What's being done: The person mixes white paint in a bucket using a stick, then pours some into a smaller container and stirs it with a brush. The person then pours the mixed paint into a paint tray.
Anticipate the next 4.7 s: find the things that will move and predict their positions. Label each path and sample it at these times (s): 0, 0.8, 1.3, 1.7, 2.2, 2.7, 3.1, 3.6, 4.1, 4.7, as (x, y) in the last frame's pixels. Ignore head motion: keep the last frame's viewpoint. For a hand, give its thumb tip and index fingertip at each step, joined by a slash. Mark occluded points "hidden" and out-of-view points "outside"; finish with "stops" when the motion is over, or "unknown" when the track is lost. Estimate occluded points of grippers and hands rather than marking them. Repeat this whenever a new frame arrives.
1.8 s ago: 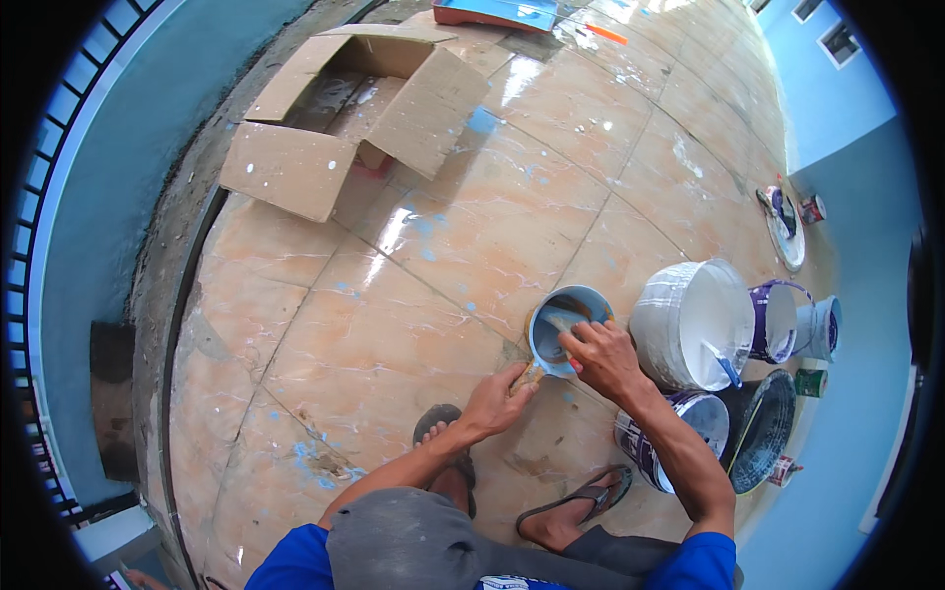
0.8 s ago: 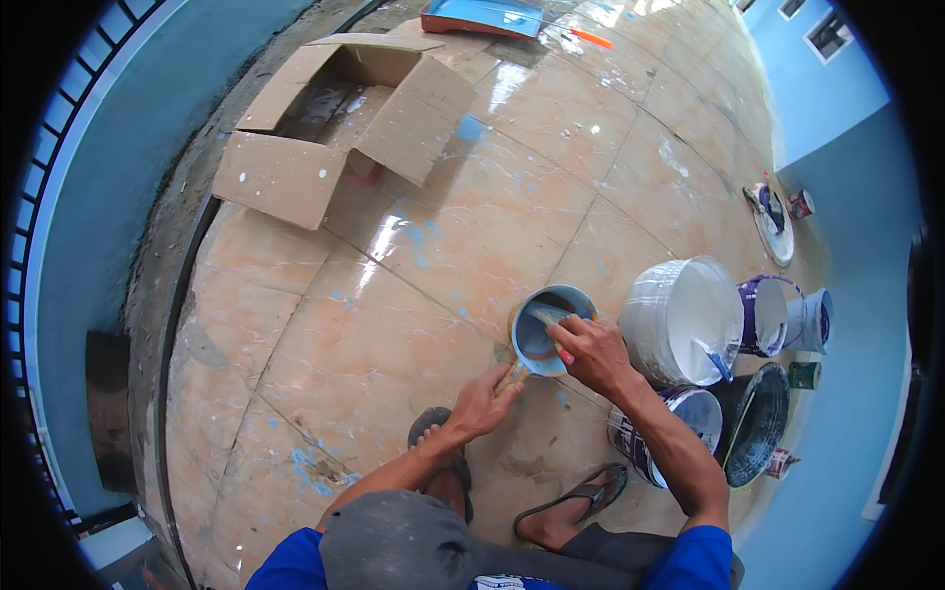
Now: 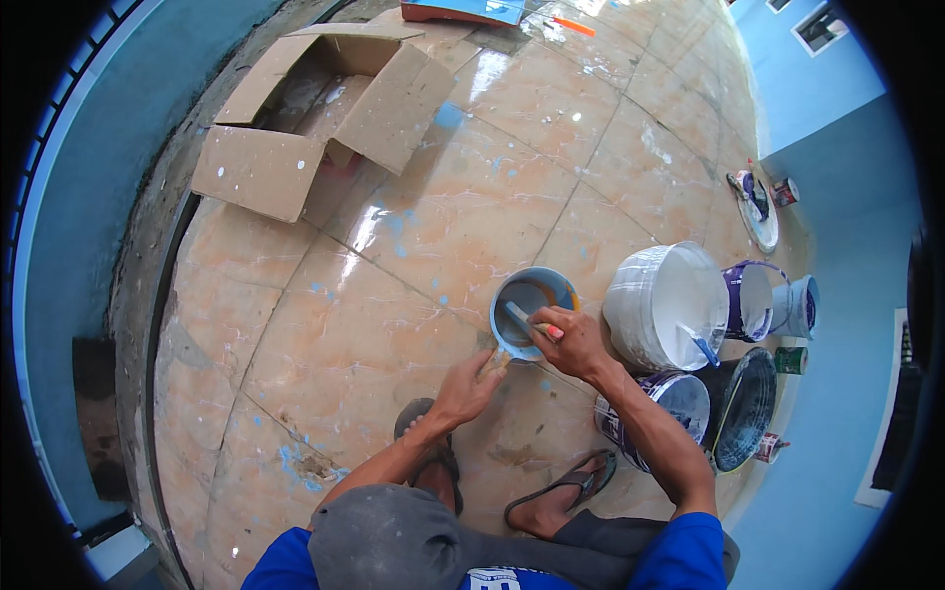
orange plastic dipper with blue paint inside: (533, 313) (539, 317) (541, 321) (541, 319) (541, 326) (540, 323) (543, 323) (546, 327) (551, 334) (528, 304)
wide paintbrush with red-tipped wooden handle: (532, 322) (533, 337) (550, 321) (545, 316) (553, 329) (536, 335) (549, 324) (543, 330) (558, 339) (530, 297)
left hand: (502, 375)/(495, 353) (506, 375)/(500, 356) (508, 378)/(502, 359) (511, 377)/(504, 360) (512, 384)/(507, 365) (504, 379)/(499, 359) (511, 384)/(502, 364) (510, 386)/(506, 365) (516, 391)/(512, 368) (500, 372)/(497, 348)
right hand: (534, 330)/(533, 322) (536, 351)/(534, 340) (551, 334)/(549, 321) (552, 333)/(545, 321) (549, 319)/(552, 317) (539, 340)/(540, 330) (552, 343)/(551, 334) (545, 342)/(543, 330) (552, 342)/(558, 337) (519, 295)/(530, 287)

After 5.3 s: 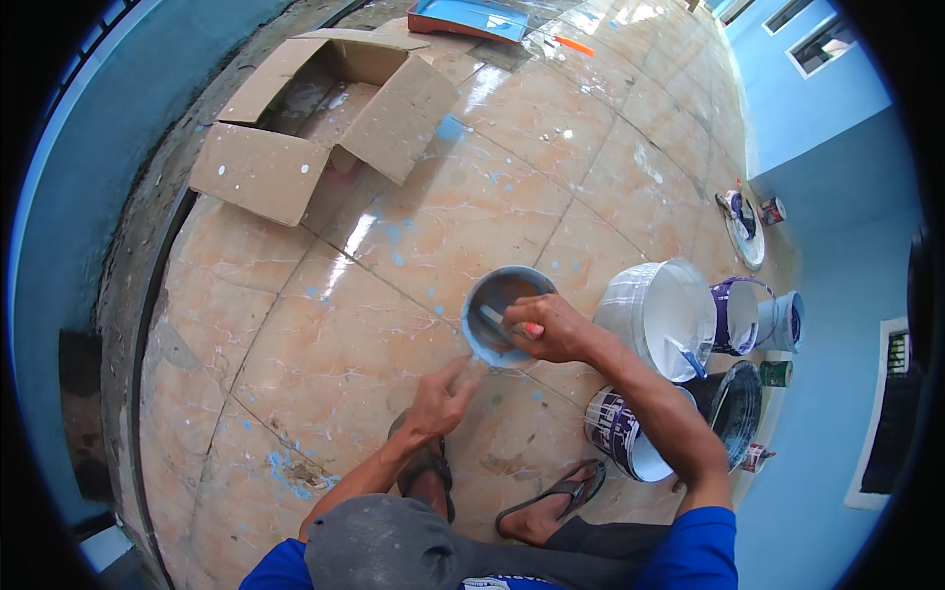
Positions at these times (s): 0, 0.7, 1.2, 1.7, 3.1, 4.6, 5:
orange plastic dipper with blue paint inside: (508, 313) (505, 310) (500, 306) (497, 307) (501, 311) (498, 189) (508, 102)
wide paintbrush with red-tipped wooden handle: (508, 323) (511, 314) (519, 296) (496, 319) (518, 303) (494, 200) (517, 102)
left hand: (474, 381)/(470, 356) (468, 376)/(466, 354) (477, 378)/(469, 355) (471, 378)/(464, 357) (478, 380)/(480, 366) (456, 266)/(458, 251) (467, 163)/(470, 156)
right hand: (515, 330)/(513, 326) (520, 340)/(518, 328) (508, 294)/(508, 290) (495, 332)/(493, 322) (511, 301)/(517, 296) (503, 220)/(498, 207) (525, 117)/(521, 110)

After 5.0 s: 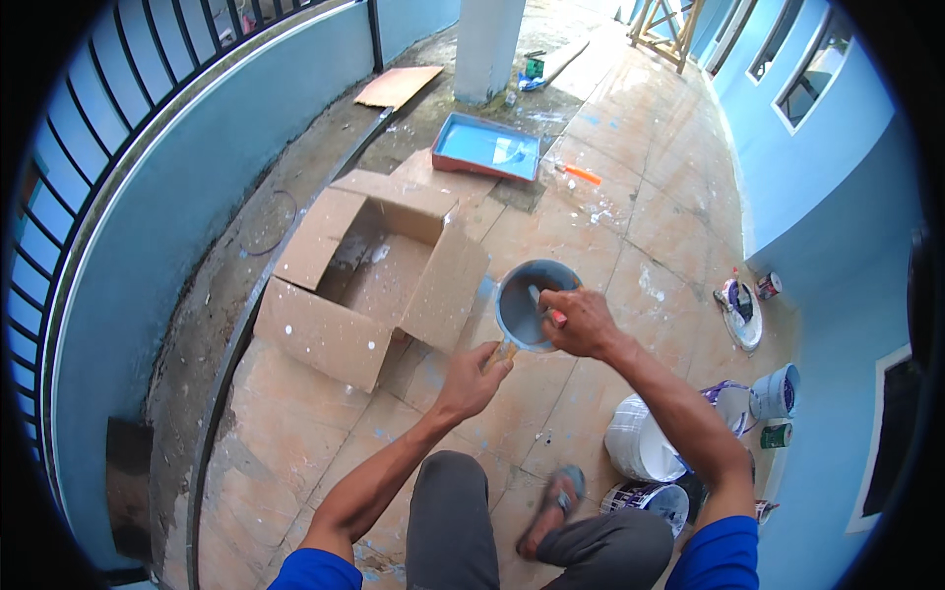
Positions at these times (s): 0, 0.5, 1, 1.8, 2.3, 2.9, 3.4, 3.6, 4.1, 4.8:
orange plastic dipper with blue paint inside: (536, 304) (510, 277) (503, 287) (500, 282) (501, 257) (497, 238) (503, 238) (500, 237) (496, 223) (439, 121)
wide paintbrush with red-tipped wooden handle: (543, 305) (520, 277) (507, 286) (517, 268) (516, 251) (527, 229) (531, 231) (532, 230) (534, 215) (539, 171)
left hand: (508, 362)/(509, 348) (494, 338)/(494, 330) (497, 340)/(497, 336) (491, 334)/(489, 330) (489, 308)/(478, 297) (490, 284)/(488, 283) (494, 286)/(494, 285) (493, 283)/(492, 280) (489, 266)/(491, 267) (433, 147)/(430, 147)
right hand: (549, 320)/(546, 311) (531, 296)/(524, 285) (507, 287)/(506, 281) (524, 282)/(519, 274) (525, 269)/(523, 258) (532, 249)/(533, 237) (535, 255)/(535, 243) (536, 253)/(536, 241) (546, 230)/(548, 221) (553, 179)/(555, 180)

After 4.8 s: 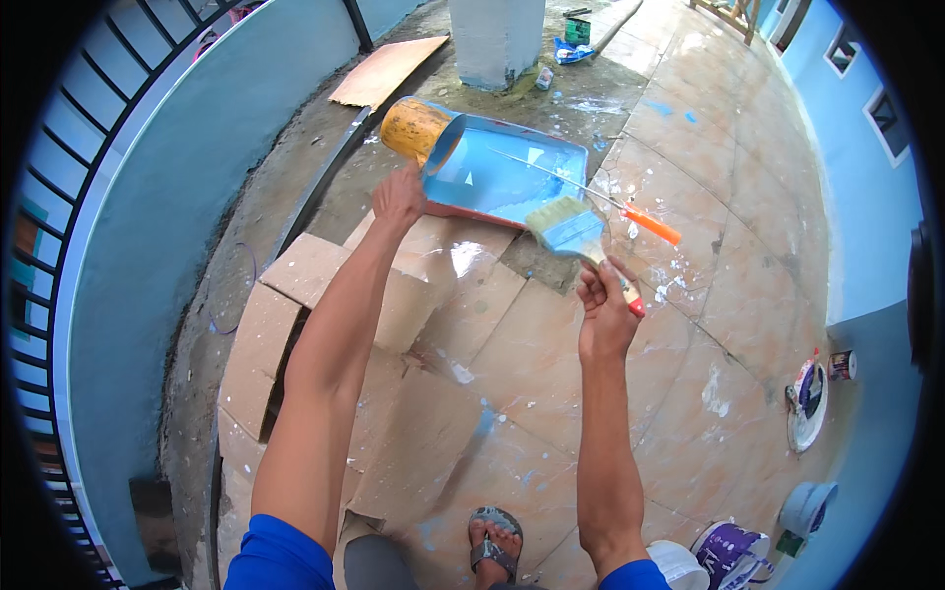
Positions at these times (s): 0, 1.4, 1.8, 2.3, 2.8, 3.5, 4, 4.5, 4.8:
orange plastic dipper with blue paint inside: (422, 136) (452, 133) (464, 170) (582, 470) (561, 557) outside outside outside outside
wide paintbrush with red-tipped wooden handle: (583, 243) (546, 186) (603, 214) (620, 587) (537, 582) outside outside outside outside
left hand: (415, 180)/(413, 177) (419, 194)/(427, 169) (457, 251)/(462, 239) (511, 530)/(524, 493) (493, 589)/(500, 567) outside outside outside outside
right hand: (605, 266)/(611, 259) (546, 209)/(548, 195) (632, 246)/(634, 232) outside outside/(536, 587) outside outside outside outside

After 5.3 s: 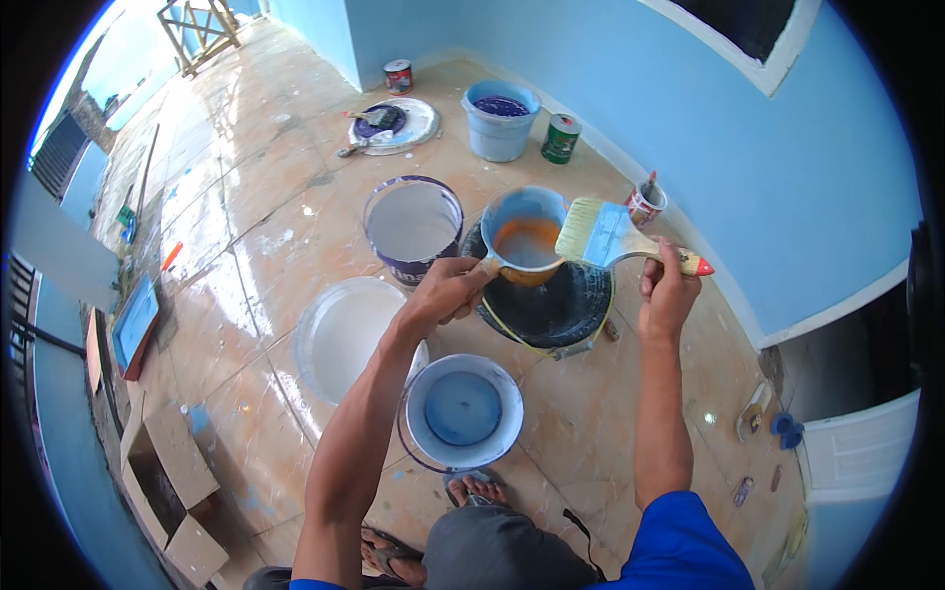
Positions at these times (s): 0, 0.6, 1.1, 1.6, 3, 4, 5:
orange plastic dipper with blue paint inside: (526, 235) (205, 415) (220, 511) (240, 502) (234, 463) (200, 455) (209, 437)
wide paintbrush with red-tipped wooden handle: (623, 240) (251, 365) (201, 479) (221, 491) (226, 467) (180, 450) (205, 437)
left hand: (488, 274)/(490, 285) (203, 482)/(217, 477) (255, 552)/(264, 549) (275, 550)/(275, 541) (263, 507)/(261, 498) (224, 506)/(226, 498) (228, 487)/(229, 479)
right hand: (662, 239)/(653, 239) (276, 311)/(273, 322) (190, 463)/(197, 463) (224, 502)/(230, 494) (223, 472)/(223, 464) (185, 459)/(183, 452) (203, 439)/(204, 434)

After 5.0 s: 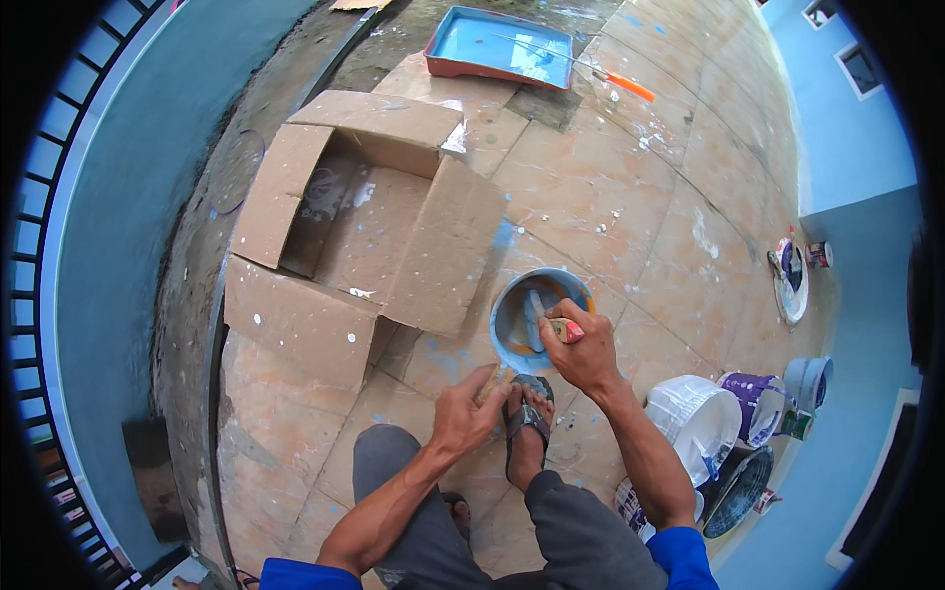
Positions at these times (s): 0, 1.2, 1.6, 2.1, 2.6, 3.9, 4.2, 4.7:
orange plastic dipper with blue paint inside: (540, 317) (542, 311) (529, 276) (533, 273) (520, 266) (534, 237) (536, 175) (465, 18)
wide paintbrush with red-tipped wooden handle: (549, 324) (538, 326) (551, 313) (573, 305) (566, 298) (592, 265) (609, 192) (562, 55)
left hand: (505, 387)/(501, 366) (508, 378)/(504, 360) (499, 357)/(489, 335) (505, 349)/(494, 326) (490, 339)/(485, 326) (508, 309)/(503, 302) (516, 245)/(514, 243) (452, 55)/(451, 47)
right hand: (544, 321)/(552, 319) (535, 330)/(540, 324) (554, 335)/(559, 323) (579, 341)/(587, 329) (568, 334)/(576, 318) (590, 298)/(603, 282) (648, 220)/(641, 214) (582, 66)/(577, 68)

